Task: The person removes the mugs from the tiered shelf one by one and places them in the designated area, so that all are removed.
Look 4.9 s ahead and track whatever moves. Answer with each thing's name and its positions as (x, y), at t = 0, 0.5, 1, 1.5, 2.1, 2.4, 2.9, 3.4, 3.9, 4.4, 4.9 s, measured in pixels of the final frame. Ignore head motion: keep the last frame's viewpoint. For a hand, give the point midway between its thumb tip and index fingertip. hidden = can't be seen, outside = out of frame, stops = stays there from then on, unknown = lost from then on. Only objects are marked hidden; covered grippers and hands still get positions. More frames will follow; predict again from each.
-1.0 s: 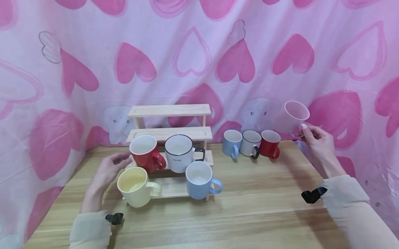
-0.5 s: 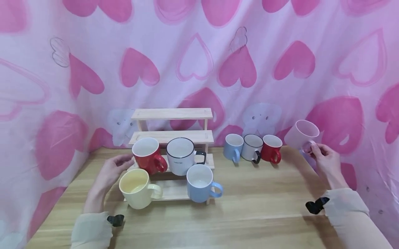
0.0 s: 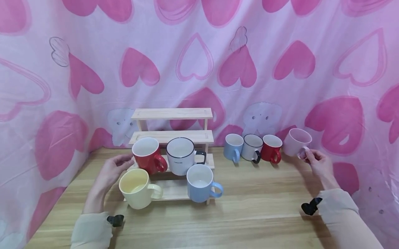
pink mug: (297, 143) (292, 146) (291, 147) stops
right hand: (308, 151) (300, 153) (298, 154) (296, 155) (298, 152) (304, 151) (296, 146) (258, 143) (219, 145) (201, 151) (201, 155)

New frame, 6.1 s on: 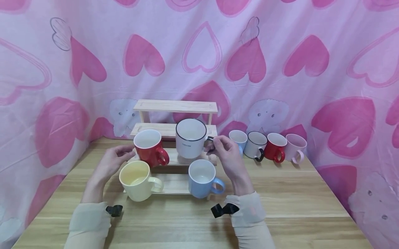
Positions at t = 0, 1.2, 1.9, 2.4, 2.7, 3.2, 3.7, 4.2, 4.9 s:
white mug with black rim: (191, 138) (239, 145) (249, 156) (247, 165) stops
right hand: (212, 142) (256, 156) (258, 171) (254, 177) (252, 178) (252, 178) (250, 179) (249, 177) (251, 176)

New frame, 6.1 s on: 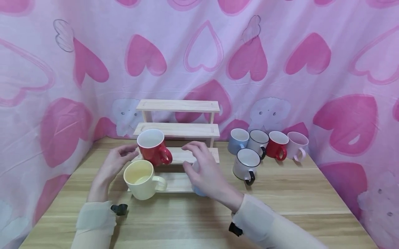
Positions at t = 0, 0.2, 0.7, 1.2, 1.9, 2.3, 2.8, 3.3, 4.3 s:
red mug: (153, 147) (153, 147) (153, 147) (152, 147) (152, 147) (153, 147) (159, 140) (208, 130) (279, 141)
right hand: (183, 156) (174, 154) (168, 147) (159, 154) (160, 156) (160, 155) (170, 149) (221, 142) (289, 153)

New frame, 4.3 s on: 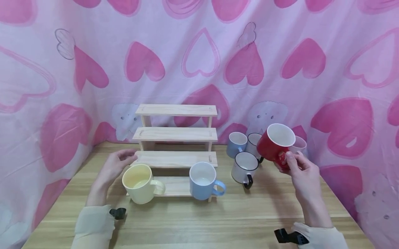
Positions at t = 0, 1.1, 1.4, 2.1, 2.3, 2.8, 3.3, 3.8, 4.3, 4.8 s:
red mug: (275, 144) (268, 170) stops
right hand: (285, 155) (275, 180) (273, 181) (273, 180) (274, 180) (281, 180) (271, 169) (234, 169) (220, 175) (216, 182)

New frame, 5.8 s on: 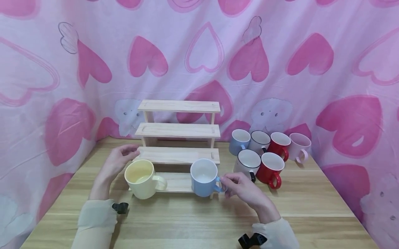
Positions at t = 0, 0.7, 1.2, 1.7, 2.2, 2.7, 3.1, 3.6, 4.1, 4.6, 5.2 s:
light blue mug: (204, 178) (238, 151) (287, 144) (302, 149) (306, 157) (297, 167) (294, 169) stops
right hand: (221, 185) (258, 167) (301, 160) (315, 163) (319, 170) (309, 179) (303, 183) (302, 181) (300, 181) (304, 180) (287, 164)

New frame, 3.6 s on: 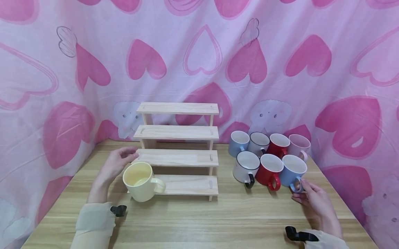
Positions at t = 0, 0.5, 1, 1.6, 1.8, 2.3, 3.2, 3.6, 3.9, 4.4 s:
pale yellow mug: (140, 182) (140, 182) (140, 182) (140, 182) (140, 182) (140, 182) (140, 182) (140, 181) (141, 182) (154, 176)
right hand: (302, 182) (299, 182) (304, 181) (286, 165) (261, 163) (211, 172) (157, 187) (154, 189) (156, 190) (172, 184)

